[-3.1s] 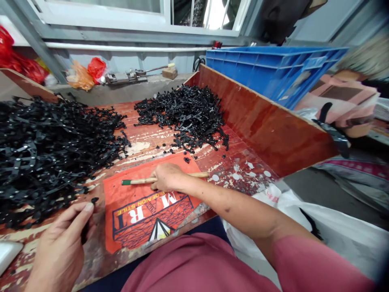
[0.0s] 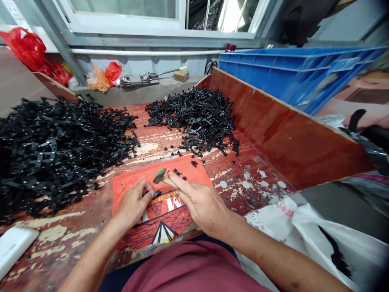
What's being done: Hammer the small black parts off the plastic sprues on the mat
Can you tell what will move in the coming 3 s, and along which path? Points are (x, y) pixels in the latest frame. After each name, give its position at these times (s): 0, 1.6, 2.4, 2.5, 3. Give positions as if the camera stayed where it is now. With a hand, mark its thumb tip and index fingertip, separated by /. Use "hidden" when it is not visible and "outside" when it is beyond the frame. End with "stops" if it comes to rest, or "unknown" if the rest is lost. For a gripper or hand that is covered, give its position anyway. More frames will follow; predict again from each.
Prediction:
wooden-handled hammer: (194, 195) (195, 194) (195, 218) (194, 221) (231, 198)
black plastic sprue strip: (146, 195) (148, 190) (177, 197) (178, 193) (167, 164)
left hand: (153, 191)/(151, 195) (149, 183)/(148, 183) (182, 186)/(177, 194) (182, 186)/(178, 196) (173, 162)/(169, 172)
right hand: (179, 197)/(166, 180) (177, 193)/(164, 177) (192, 202)/(189, 205) (188, 205)/(184, 204) (210, 193)/(200, 188)

